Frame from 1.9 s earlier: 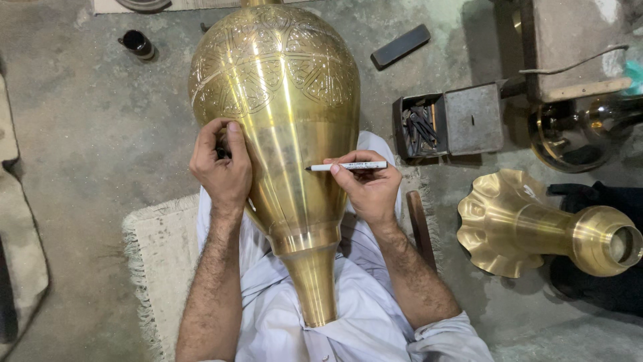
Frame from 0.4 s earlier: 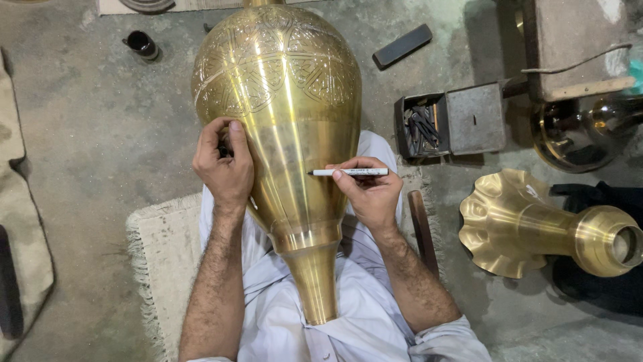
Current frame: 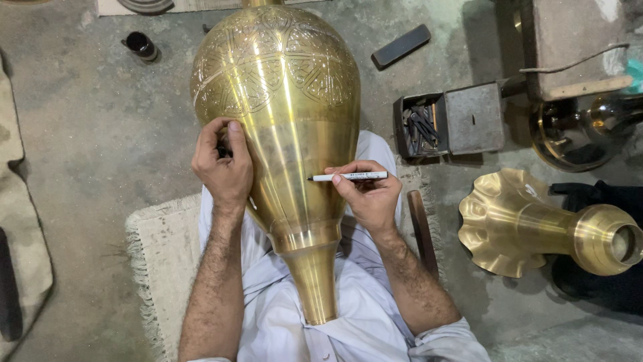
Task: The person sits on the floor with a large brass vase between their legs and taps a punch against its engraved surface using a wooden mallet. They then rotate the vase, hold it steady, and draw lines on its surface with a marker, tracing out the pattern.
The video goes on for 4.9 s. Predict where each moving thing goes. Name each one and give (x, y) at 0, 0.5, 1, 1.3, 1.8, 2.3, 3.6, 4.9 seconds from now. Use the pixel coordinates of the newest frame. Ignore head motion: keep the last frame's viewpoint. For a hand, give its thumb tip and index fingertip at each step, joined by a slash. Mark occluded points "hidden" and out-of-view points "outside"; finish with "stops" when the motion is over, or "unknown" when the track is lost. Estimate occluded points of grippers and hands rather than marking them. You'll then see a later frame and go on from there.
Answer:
white marker pen: (349, 176) (348, 177) (350, 182) (350, 185) (353, 196) (350, 193) (349, 201) (351, 216)
right hand: (338, 177)/(341, 171) (338, 177)/(341, 171) (339, 183)/(342, 177) (339, 186)/(342, 180) (343, 196)/(346, 190) (340, 194)/(344, 187) (340, 202)/(343, 198) (341, 217)/(343, 213)

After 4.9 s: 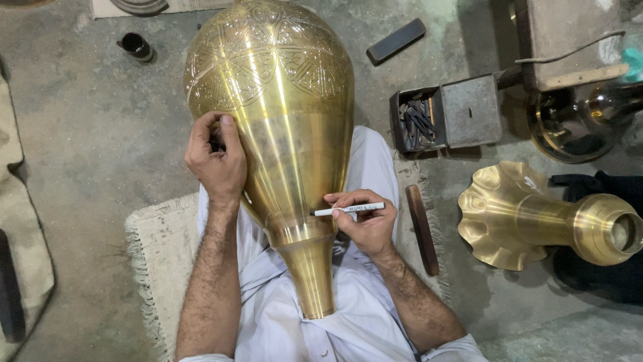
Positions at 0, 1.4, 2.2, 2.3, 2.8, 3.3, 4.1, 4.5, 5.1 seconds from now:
white marker pen: (348, 209) (368, 78) (384, 58) (390, 62) (358, 114) (334, 106) stops
left hand: (225, 119)/(224, 116) (167, 71)/(197, 91) (193, 103)/(216, 101) (192, 110)/(214, 110) (208, 156)/(209, 147) (236, 5)/(229, 9) (243, 1)/(240, 5) stops
right hand: (337, 210)/(340, 206) (381, 78)/(376, 59) (396, 61)/(389, 43) (397, 65)/(391, 51) (345, 118)/(345, 108) (323, 110)/(323, 101) (322, 104)/(325, 96) stops

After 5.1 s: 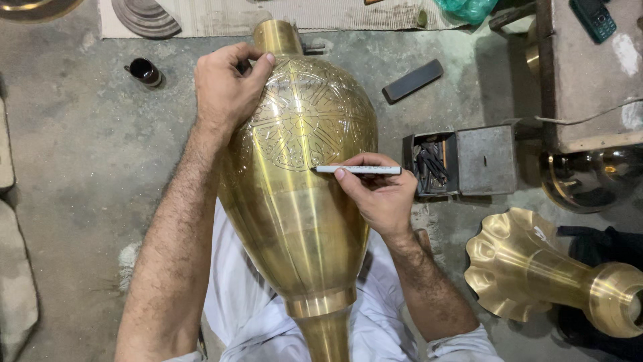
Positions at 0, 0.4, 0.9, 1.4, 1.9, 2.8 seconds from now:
white marker pen: (357, 170) (358, 174) (359, 181) (359, 182) stops
left hand: (268, 55)/(263, 58) (268, 56)/(262, 58) (266, 55)/(261, 58) (258, 184)/(251, 167) (274, 251)/(265, 200) (278, 253)/(267, 201)
right hand: (342, 172)/(346, 163) (342, 177)/(346, 168) (343, 184)/(347, 174) (345, 184)/(348, 176) stops

